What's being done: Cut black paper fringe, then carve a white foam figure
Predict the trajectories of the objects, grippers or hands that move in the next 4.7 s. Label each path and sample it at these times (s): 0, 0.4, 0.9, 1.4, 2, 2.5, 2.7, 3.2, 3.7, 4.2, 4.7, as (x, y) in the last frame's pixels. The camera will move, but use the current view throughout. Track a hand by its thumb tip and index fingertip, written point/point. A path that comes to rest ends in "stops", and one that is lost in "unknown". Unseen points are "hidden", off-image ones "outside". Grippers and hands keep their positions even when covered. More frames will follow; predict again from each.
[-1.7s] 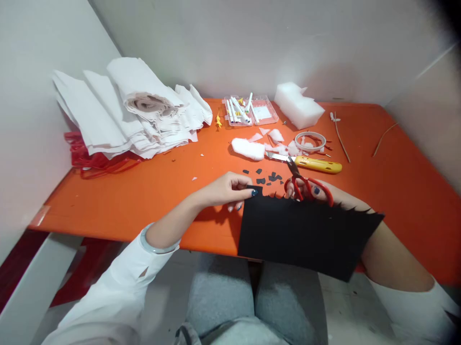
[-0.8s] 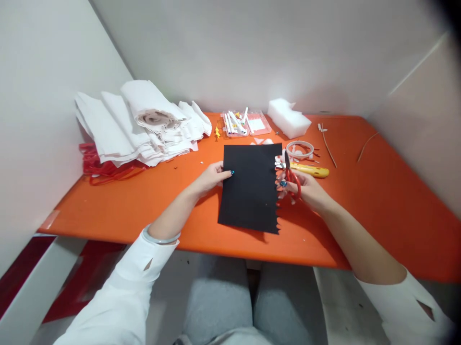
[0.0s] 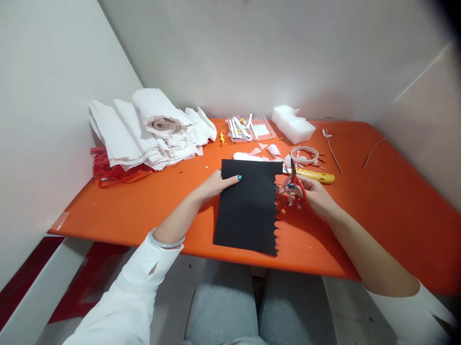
black paper sheet: (248, 206) (237, 214) (240, 217) (238, 191) (234, 188) (236, 188) stops
red-handled scissors: (295, 181) (297, 189) (292, 186) (289, 180) (291, 202) stops
left hand: (243, 178)/(242, 176) (239, 186)/(239, 184) (249, 188)/(246, 186) (252, 154)/(243, 160) (236, 148)/(226, 160) (234, 147)/(224, 159) (234, 147)/(223, 159) (237, 149)/(229, 161) stops
right hand: (288, 187)/(287, 187) (292, 190)/(290, 197) (281, 196)/(282, 187) (279, 188)/(281, 184) (285, 207)/(286, 211) stops

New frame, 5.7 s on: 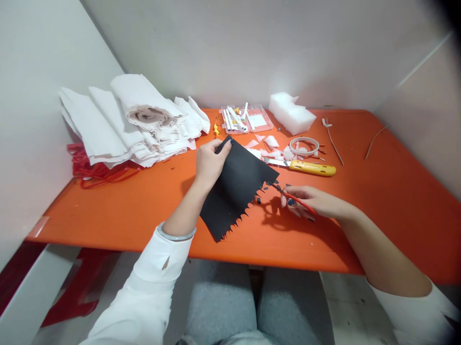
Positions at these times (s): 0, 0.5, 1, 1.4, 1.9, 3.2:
black paper sheet: (234, 186) (236, 187) (239, 189) (239, 190) (245, 224) (276, 240)
red-handled scissors: (292, 197) (294, 197) (296, 194) (295, 194) (305, 200) (297, 195)
left hand: (232, 141)/(223, 156) (232, 142)/(224, 156) (233, 142)/(225, 156) (233, 143)/(226, 156) (247, 171)/(247, 173) (265, 171)/(256, 181)
right hand: (285, 203)/(286, 208) (287, 204)/(287, 209) (288, 200)/(286, 206) (289, 200)/(290, 205) (299, 206)/(300, 214) (287, 201)/(284, 205)

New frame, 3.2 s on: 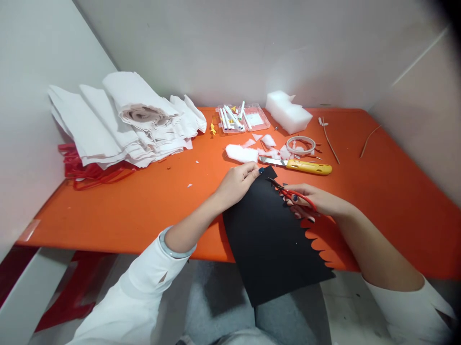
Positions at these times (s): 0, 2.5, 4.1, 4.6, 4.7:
black paper sheet: (272, 240) (319, 211) (316, 215) (317, 195) (312, 183)
left hand: (262, 170)/(253, 181) (271, 180)/(270, 184) (268, 176)/(260, 187) (260, 167)/(257, 175) (253, 160)/(250, 164)

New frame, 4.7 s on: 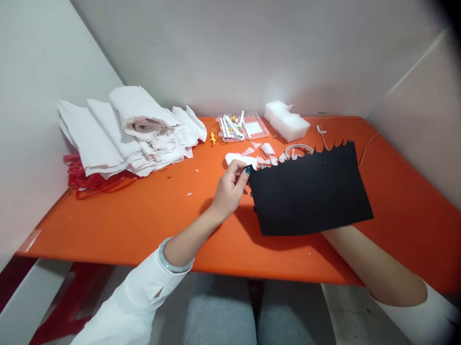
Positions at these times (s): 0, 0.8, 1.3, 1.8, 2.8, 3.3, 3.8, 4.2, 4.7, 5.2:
black paper sheet: (311, 194) (258, 258) (243, 234) (223, 247) (227, 258) (227, 260) (226, 260) (228, 262) (234, 263) (257, 248)
red-handled scissors: hidden (282, 198) (283, 189) (302, 214) (304, 224) (303, 225) (302, 224) (298, 223) (295, 219) (291, 206)
left hand: (252, 170)/(249, 173) (265, 195)/(261, 196) (253, 181)/(254, 187) (255, 190)/(242, 197) (265, 205)/(253, 207) (266, 206)/(253, 208) (266, 207)/(253, 208) (266, 203)/(254, 207) (266, 198)/(252, 204) (263, 185)/(255, 194)

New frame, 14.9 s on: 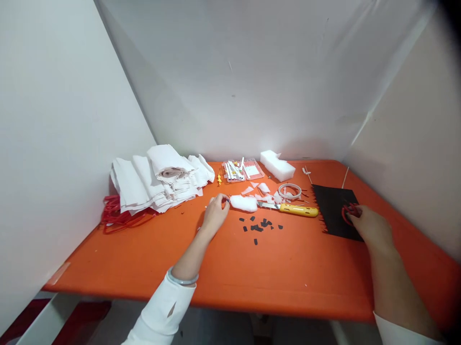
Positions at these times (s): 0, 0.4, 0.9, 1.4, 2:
small rounded white foam piece: (243, 203) (243, 205) (247, 203) (260, 215) (257, 225)
left hand: (227, 202)/(229, 201) (236, 207)/(236, 198) (245, 213)/(241, 196) (251, 215)/(253, 209) (254, 221)/(256, 215)

